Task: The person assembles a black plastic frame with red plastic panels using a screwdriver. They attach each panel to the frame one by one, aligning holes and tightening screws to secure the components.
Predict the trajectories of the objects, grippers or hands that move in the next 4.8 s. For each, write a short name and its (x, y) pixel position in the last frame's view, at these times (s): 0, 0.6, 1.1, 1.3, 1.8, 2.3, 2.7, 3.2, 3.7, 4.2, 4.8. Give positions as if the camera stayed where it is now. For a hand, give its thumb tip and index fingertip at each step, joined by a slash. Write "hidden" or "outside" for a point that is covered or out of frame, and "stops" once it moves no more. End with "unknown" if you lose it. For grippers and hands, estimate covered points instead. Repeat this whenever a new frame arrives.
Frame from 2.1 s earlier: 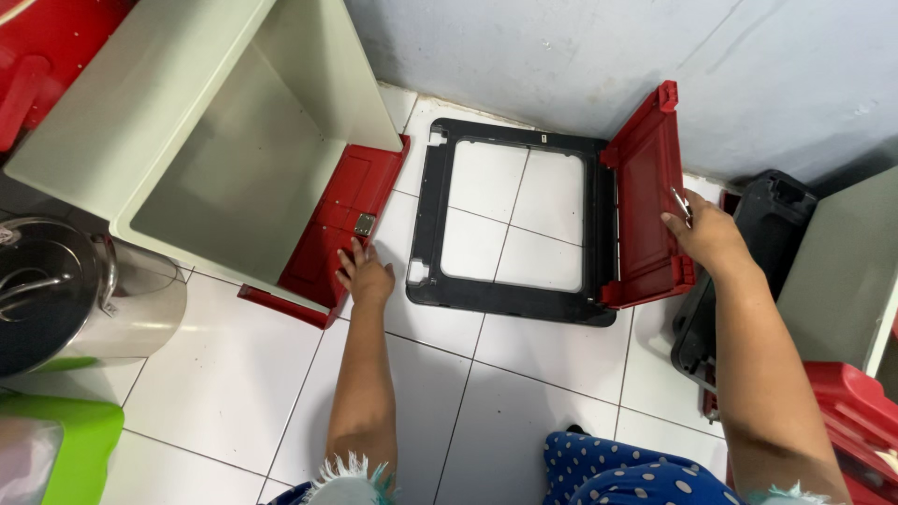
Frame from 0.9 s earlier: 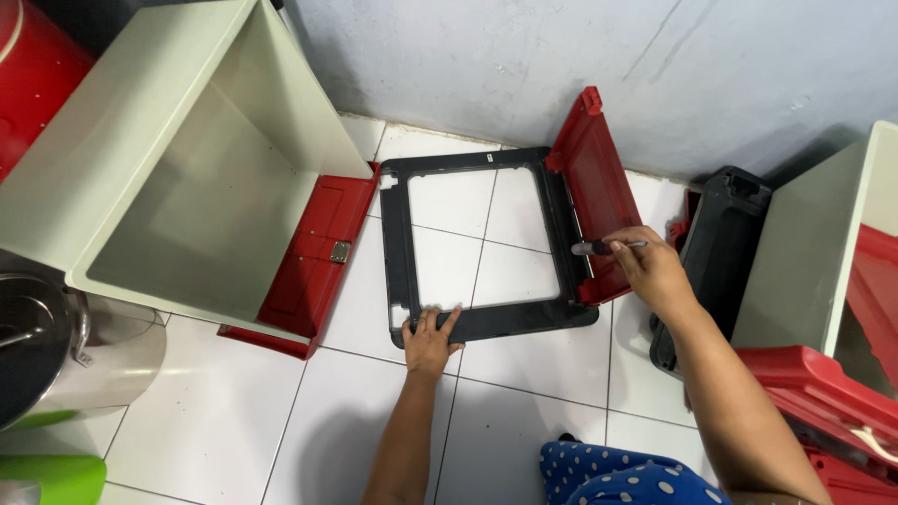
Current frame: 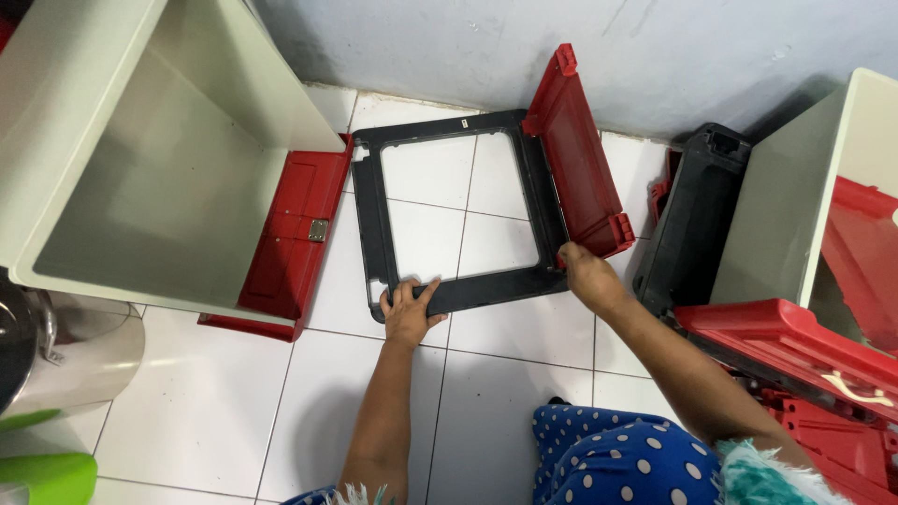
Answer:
black square plastic frame: (460, 215) (462, 218) (458, 222) (457, 221) (457, 221) (456, 216) (459, 216) (461, 216) (457, 223) (455, 228) (451, 231)
red plastic side panel: (575, 157) (578, 166) (579, 172) (576, 170) (576, 170) (570, 153) (579, 169) (579, 176) (580, 194) (581, 211) (558, 252)
red and black screwdriver: (568, 258) (557, 266) (501, 285) (501, 284) (496, 277) (566, 200) (620, 169) (615, 188) (611, 213) (604, 211) (565, 246)
left hand: (447, 320)/(439, 283) (448, 322)/(441, 283) (497, 323)/(488, 272) (492, 300)/(490, 281) (496, 291)/(495, 269) (469, 284)/(466, 267) (417, 291)/(404, 272) (427, 308)/(408, 274) (468, 330)/(463, 305) (451, 321)/(452, 295) (431, 299)/(430, 278)
right hand: (569, 256)/(565, 249) (555, 263)/(555, 258) (510, 283)/(504, 280) (510, 280)/(503, 278) (498, 282)/(494, 274) (558, 213)/(550, 182) (607, 188)/(616, 160) (607, 207)/(598, 182) (601, 231)/(595, 203) (607, 224)/(600, 215) (563, 266)/(572, 244)

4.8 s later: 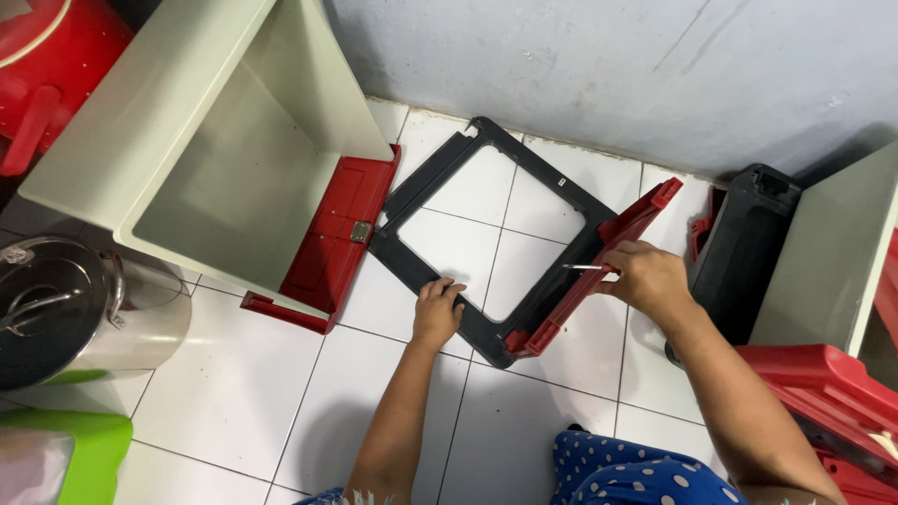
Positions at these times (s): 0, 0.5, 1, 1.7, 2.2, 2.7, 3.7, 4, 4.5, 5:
black square plastic frame: (491, 241) (483, 239) (512, 232) (502, 222) (498, 214) (490, 225) (507, 235) stops
red plastic side panel: (592, 274) (575, 279) (526, 311) (517, 300) (517, 299) (494, 309) (525, 308) stops
red and black screwdriver: (600, 268) (619, 241) (605, 285) (639, 276) (642, 290) (610, 297) (664, 286) (715, 286) (700, 276) (675, 280)
left hand: (461, 307)/(463, 286) (441, 316)/(409, 295) (427, 270)/(424, 262) (396, 261)/(398, 242) (442, 274)/(445, 272) (429, 263)/(433, 264) (484, 294)/(492, 291) stops
right hand: (597, 287)/(607, 267) (616, 259)/(619, 240) (597, 312)/(614, 296) (629, 303)/(631, 286) (615, 308)/(615, 299) (595, 299)/(601, 292) (646, 278)/(644, 284) (705, 274)/(692, 281) (692, 266)/(676, 274) (664, 269)/(649, 278)

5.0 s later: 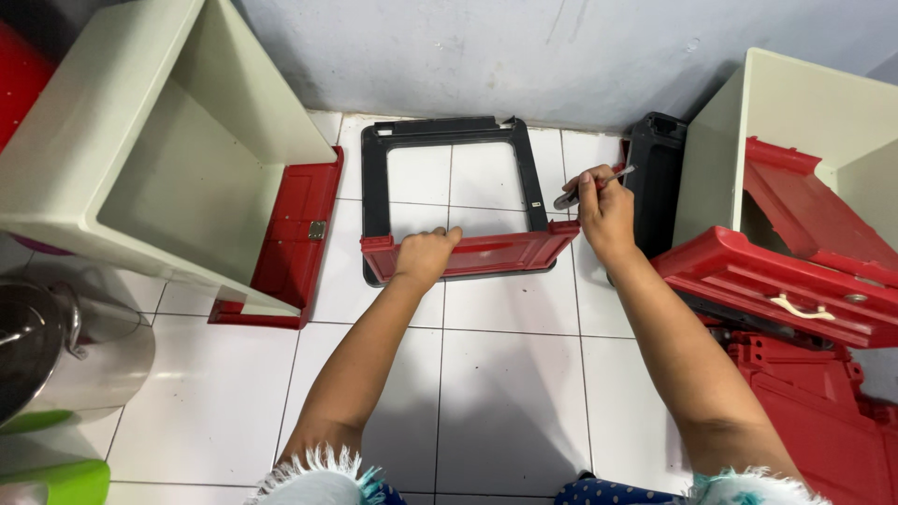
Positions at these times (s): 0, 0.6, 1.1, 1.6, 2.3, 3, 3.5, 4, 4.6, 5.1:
black square plastic frame: (455, 198) (455, 198) (455, 198) (455, 198) (455, 198) (454, 197) (472, 205) (486, 241) (494, 244) (488, 267)
red plastic side panel: (474, 252) (473, 250) (470, 249) (470, 249) (474, 252) (474, 251) (471, 264) (433, 281) (422, 272) (392, 240)
red and black screwdriver: (595, 185) (458, 190) (400, 189) (467, 174) (630, 182) (590, 200) (583, 244) (523, 304) (528, 276) (531, 306)
left hand: (438, 248)/(450, 239) (384, 262)/(375, 221) (382, 251)/(369, 238) (387, 257)/(372, 227) (447, 246)/(455, 237) (448, 244)/(457, 235) (441, 254)/(452, 245) (407, 250)/(415, 243) (455, 281)/(406, 239) (393, 246)/(375, 198)
right hand: (583, 177)/(574, 190) (440, 205)/(442, 193) (383, 201)/(389, 188) (452, 180)/(458, 173) (619, 179)/(615, 180) (584, 208)/(576, 199) (584, 255)/(580, 252) (524, 321)/(521, 320) (515, 280)/(513, 275) (533, 308)/(538, 306)

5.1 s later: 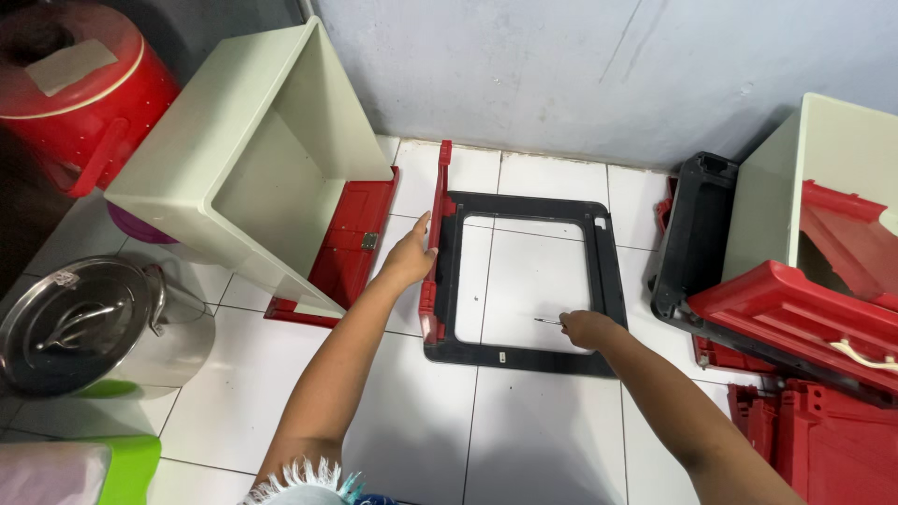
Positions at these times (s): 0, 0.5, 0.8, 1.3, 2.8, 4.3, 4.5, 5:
black square plastic frame: (522, 282) (522, 274) (520, 264) (514, 258) (520, 262) (523, 272) stops
red plastic side panel: (436, 245) (437, 234) (436, 223) (424, 216) (437, 216) (454, 207) (462, 194) (458, 184)
red and black screwdriver: (561, 324) (619, 274) (594, 280) (595, 325) (590, 363) (587, 327) (587, 345) (572, 357)
left hand: (437, 251)/(424, 205) (440, 254)/(418, 217) (449, 254)/(417, 211) (425, 245)/(409, 203) (426, 246)/(411, 223) (423, 242)/(421, 207) (425, 227)/(424, 194) (420, 208)/(415, 169)
right hand: (563, 326)/(568, 325) (622, 277)/(627, 277) (599, 297)/(601, 285) (601, 328)/(590, 317) (589, 380)/(578, 354) (584, 345)/(587, 323) (596, 385)/(577, 338) (569, 390)/(564, 346)

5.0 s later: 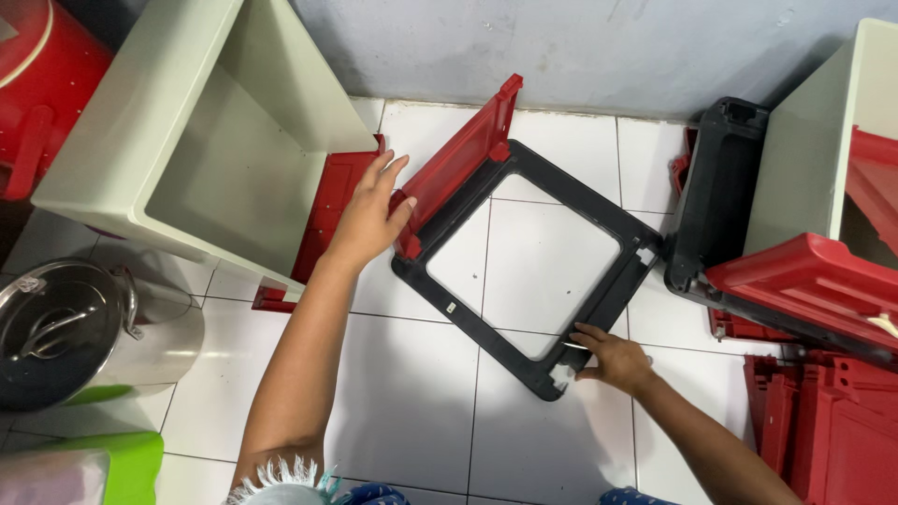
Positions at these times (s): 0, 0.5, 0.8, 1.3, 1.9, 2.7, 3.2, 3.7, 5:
black square plastic frame: (525, 267) (502, 265) (506, 269) (504, 284) (498, 276) (504, 254) stops
red plastic side panel: (456, 166) (440, 153) (445, 155) (468, 156) (463, 155) (474, 132) stops
red and black screwdriver: (582, 348) (555, 318) (566, 313) (560, 349) (624, 351) (794, 417) (783, 453) (747, 451) (812, 360)
red plastic side panel: (845, 435) (845, 435) (845, 435) (845, 435) (845, 435) (845, 435) outside outside (689, 360)
left hand: (412, 204)/(404, 160) (427, 266)/(437, 238) (433, 276)/(443, 251) (455, 314)/(465, 287) (491, 379)/(518, 341) (670, 421)/(708, 375) (697, 447)/(739, 432) (708, 420)/(762, 386) (579, 341)/(574, 323)
right hand: (579, 383)/(574, 336) (582, 352)/(545, 308) (575, 342)/(559, 304) (556, 372)/(550, 335) (617, 363)/(616, 341) (780, 432)/(789, 408) (761, 458)/(778, 467) (740, 473)/(748, 470) (786, 379)/(796, 339)

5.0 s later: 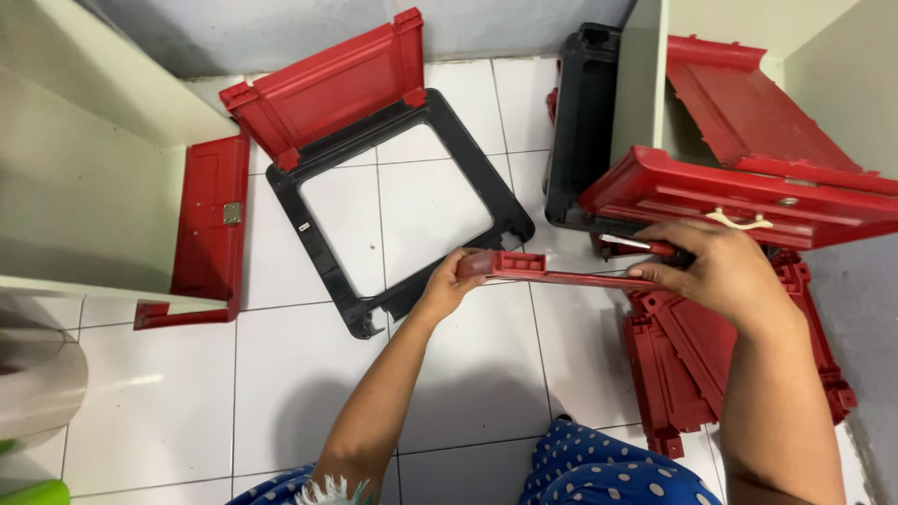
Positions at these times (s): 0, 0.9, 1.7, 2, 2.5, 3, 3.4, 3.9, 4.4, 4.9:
red and black screwdriver: (657, 248) (459, 144) (486, 143) (461, 178) (487, 185) (507, 178) (481, 197) (477, 195) (541, 162) (529, 158)
red plastic side panel: (575, 274) (422, 208) (357, 190) (357, 216) (359, 220) (373, 216) (366, 220) (361, 219) (406, 205) (430, 209)
left hand: (485, 278)/(479, 262) (348, 257)/(353, 250) (296, 271)/(314, 266) (304, 274)/(317, 266) (299, 279)/(304, 265) (309, 282)/(310, 269) (311, 279)/(320, 268) (307, 276)/(314, 264) (323, 252)/(323, 241) (358, 249)/(353, 234)
right hand: (637, 271)/(643, 232) (460, 164)/(457, 137) (483, 178)/(462, 149) (452, 219)/(426, 179) (475, 218)/(459, 184) (494, 208)/(487, 184) (471, 238)/(453, 197) (467, 234)/(448, 194) (523, 183)/(524, 168) (528, 183)/(519, 131)

